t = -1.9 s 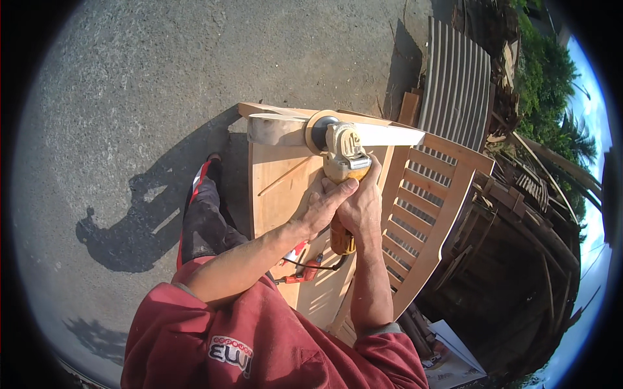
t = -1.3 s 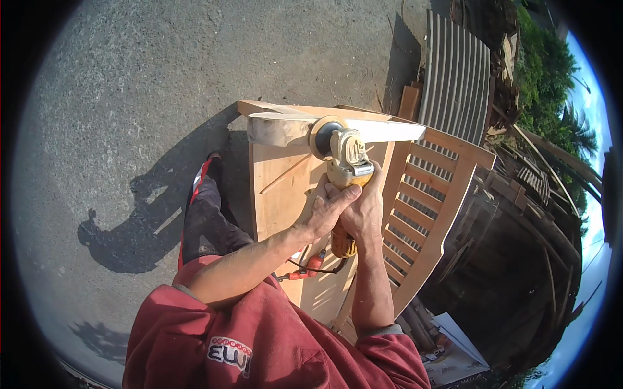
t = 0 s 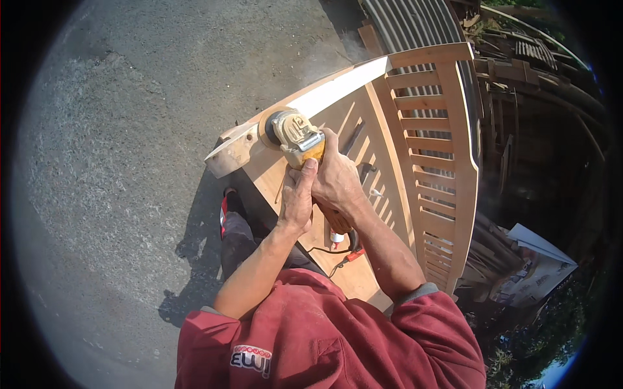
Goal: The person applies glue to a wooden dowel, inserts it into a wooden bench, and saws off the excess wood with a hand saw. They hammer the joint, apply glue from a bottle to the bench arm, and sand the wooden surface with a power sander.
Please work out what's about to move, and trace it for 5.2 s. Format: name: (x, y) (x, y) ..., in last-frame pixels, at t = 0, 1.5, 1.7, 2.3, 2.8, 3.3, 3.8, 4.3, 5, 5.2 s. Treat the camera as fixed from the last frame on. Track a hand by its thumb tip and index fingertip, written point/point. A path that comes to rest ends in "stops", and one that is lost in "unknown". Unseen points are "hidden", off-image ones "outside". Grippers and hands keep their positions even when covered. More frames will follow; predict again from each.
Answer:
yellow angle grinder with sanding disc: (307, 156) (353, 229) (354, 236) (322, 318) (304, 373) (297, 371) (288, 333) (294, 321) (293, 317) (294, 316)
long wooden dowel: (281, 184) (281, 184) (281, 184) (281, 184) (281, 184) (281, 184) (291, 173) (309, 163) (340, 195) (334, 240)
left hand: (310, 159)/(312, 149) (246, 112)/(231, 122) (239, 122)/(234, 125) (257, 94)/(249, 97) (273, 380)/(290, 386) (272, 380)/(286, 360) (290, 212)/(281, 201) (311, 175)/(305, 170) (337, 205)/(334, 198) (329, 233)/(338, 229)
right hand: (298, 167)/(323, 136) (349, 229)/(368, 213) (348, 240)/(368, 224) (327, 313)/(334, 311) (306, 375)/(309, 357) (297, 377)/(301, 359) (284, 331)/(283, 327) (289, 322)/(285, 317) (289, 318)/(283, 313) (290, 317)/(284, 310)

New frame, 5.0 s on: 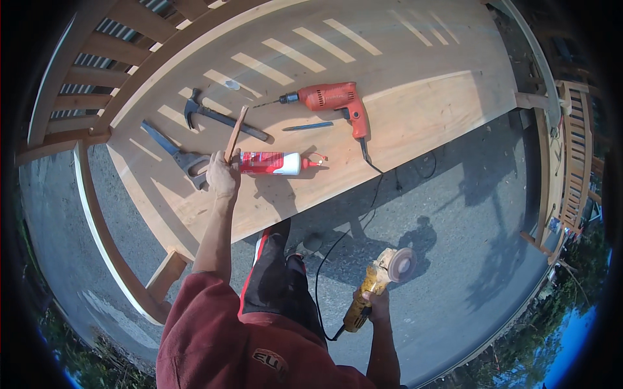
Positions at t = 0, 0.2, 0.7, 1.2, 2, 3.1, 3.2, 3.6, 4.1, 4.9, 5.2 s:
yellow angle grinder with sanding disc: (374, 285) (371, 285) (390, 187) (399, 134) (405, 130) (405, 130) (405, 130) (405, 130) (405, 130) (405, 130) hidden
long wooden dowel: (234, 141) (305, 158) (254, 182) (224, 185) (220, 186) (233, 241) (244, 272) outside (494, 322) (534, 313) (542, 294)
white glue bottle with red cap and label: (273, 163) (268, 164) (274, 180) (270, 196) (271, 190) (279, 261) (293, 284) (400, 384) (467, 347) (519, 326) (531, 306)
left hand: (241, 155)/(230, 160) (285, 173)/(282, 156) (276, 201)/(263, 175) (280, 222)/(259, 194) (285, 216)/(263, 180) (293, 286)/(276, 229) (305, 307)/(289, 245) (375, 386)/(410, 349) (444, 358)/(477, 326) (514, 329)/(522, 318) (527, 309)/(532, 300)
right hand: (366, 295)/(367, 284) (363, 294)/(364, 281) (384, 190)/(389, 181) (393, 136)/(405, 134) (338, 168)/(324, 153) (346, 350)/(316, 323) outside unknown

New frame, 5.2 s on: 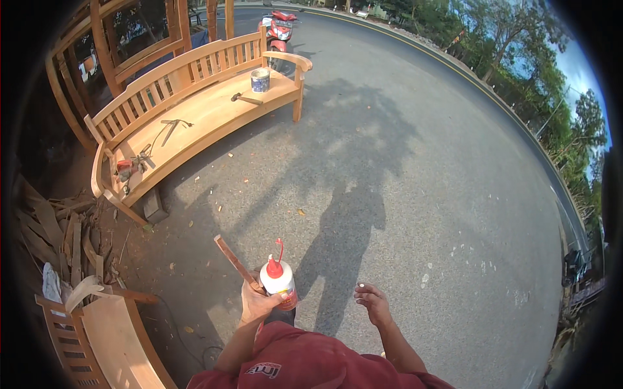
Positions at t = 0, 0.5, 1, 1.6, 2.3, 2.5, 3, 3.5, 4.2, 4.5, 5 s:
long wooden dowel: (239, 265) (268, 103) (290, 62) (286, 54) (273, 44) (273, 42) (269, 45) (269, 45) (271, 46) (278, 45) (287, 45)
white glue bottle with red cap and label: (278, 283) (293, 105) (305, 57) (293, 48) (285, 42) (285, 40) (281, 42) (280, 41) (282, 41) (286, 39) (291, 40)
left hand: (287, 293)/(272, 272) (297, 122)/(287, 114) (309, 68)/(299, 62) (297, 55)/(290, 51) (288, 47)/(280, 47) (289, 45)/(281, 45) (285, 46)/(276, 47) (285, 46)/(277, 47) (286, 46)/(278, 47) (290, 46)/(277, 43) (295, 46)/(287, 45)
right hand: (365, 296)/(360, 286) (346, 155)/(344, 146) (328, 52)/(324, 49) (311, 57)/(306, 54) (309, 63)/(303, 61) (309, 64)/(303, 61) (307, 64)/(304, 60) (307, 64)/(305, 61) (308, 62)/(305, 61) (297, 37)/(292, 35) (296, 33)/(291, 32)

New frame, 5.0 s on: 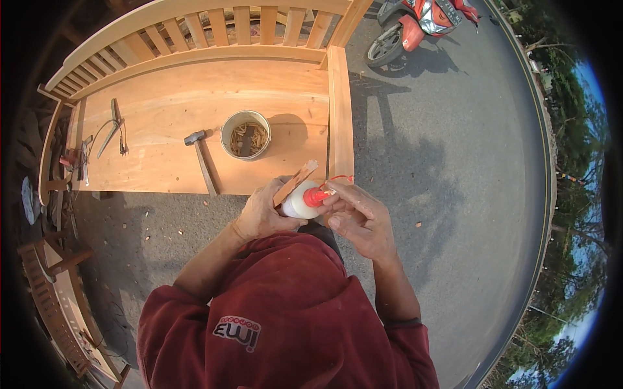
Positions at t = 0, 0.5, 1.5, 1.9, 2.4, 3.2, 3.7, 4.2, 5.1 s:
long wooden dowel: (293, 185) (292, 162) (314, 151) (305, 163) (292, 158) (214, 310) (208, 291) (187, 284) (360, 181)
white glue bottle with red cap and label: (305, 200) (309, 203) (313, 201) (309, 213) (303, 190) (298, 138) stops
small sledgehammer with wooden handle: (202, 160) (202, 160) (202, 160) (202, 160) (202, 160) (202, 160) (200, 160) (217, 211) (402, 279)
left hand: (302, 223)/(298, 180) (311, 224)/(307, 181) (312, 221)/(311, 175) (312, 232)/(311, 193) (312, 206)/(298, 169) (224, 310)/(217, 308) (208, 290)/(212, 283) (193, 279)/(194, 276) (347, 153)/(342, 169)
right hand: (332, 221)/(330, 183) (357, 218)/(368, 191) (362, 170)/(360, 163) (351, 187)/(349, 183) (307, 202)/(324, 162) (293, 141)/(310, 128) (214, 188)/(222, 167) (226, 221)/(230, 215) (393, 290)/(396, 290)

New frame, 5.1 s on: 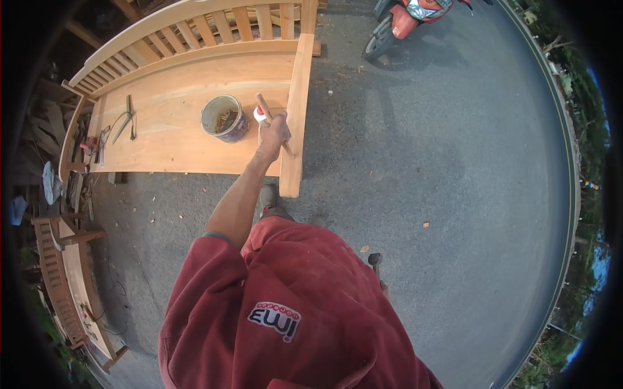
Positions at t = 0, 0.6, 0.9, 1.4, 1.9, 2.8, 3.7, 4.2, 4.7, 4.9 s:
long wooden dowel: (274, 124) (280, 129) (288, 138) hidden hidden (289, 148) stops
small sledgehammer with wooden handle: (377, 269) (369, 222) (353, 122) (328, 100) (318, 140) (262, 187) (223, 162) hidden hidden hidden
left hand: (285, 112)/(280, 127) (297, 126)/(291, 143) (300, 134)/(297, 140) (305, 136)/(301, 145) (310, 130)/(303, 139) (276, 168)/(266, 154) (187, 292)/(190, 293) (136, 281)/(141, 282) (162, 301)/(168, 301) (141, 326)/(145, 326)
right hand: (369, 283)/(375, 285) (370, 243)/(376, 238) (355, 158)/(365, 129) (346, 141)/(355, 116) (356, 152)/(357, 126) (278, 200)/(276, 169) (234, 151)/(235, 154) (128, 184)/(129, 182) (103, 237)/(104, 236) (100, 268)/(102, 266)

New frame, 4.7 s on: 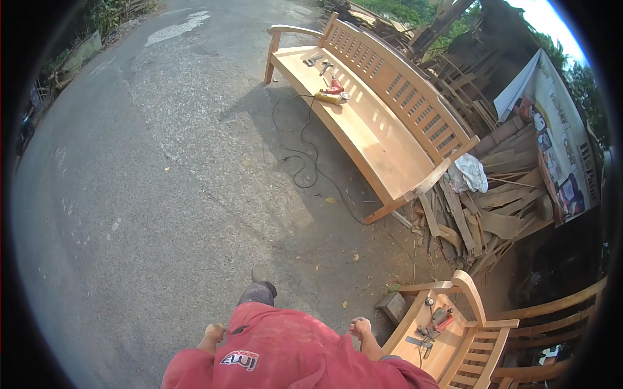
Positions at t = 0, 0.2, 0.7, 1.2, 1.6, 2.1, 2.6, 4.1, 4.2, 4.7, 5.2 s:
yellow angle grinder with sanding disc: (331, 98) (331, 98) (331, 98) (331, 98) (329, 105) (279, 95) (204, 109) outside outside outside outside
hand saw with gray handle: (312, 60) (312, 60) (312, 60) (312, 60) (312, 60) (302, 61) (301, 89) (268, 345) (264, 360) outside outside
left hand: (227, 332)/(223, 331) (224, 251)/(221, 252) (220, 172)/(217, 176) (250, 89)/(247, 92) (306, 60)/(303, 58) (306, 63)/(307, 66) (294, 94)/(292, 96) (268, 344)/(258, 344) (266, 358)/(254, 358) outside outside
right hand: (353, 320)/(354, 316) (334, 272)/(334, 271) (323, 150)/(322, 154) (330, 95)/(330, 104) (328, 106)/(334, 112) (280, 95)/(281, 101) (202, 115)/(207, 119) outside outside outside outside

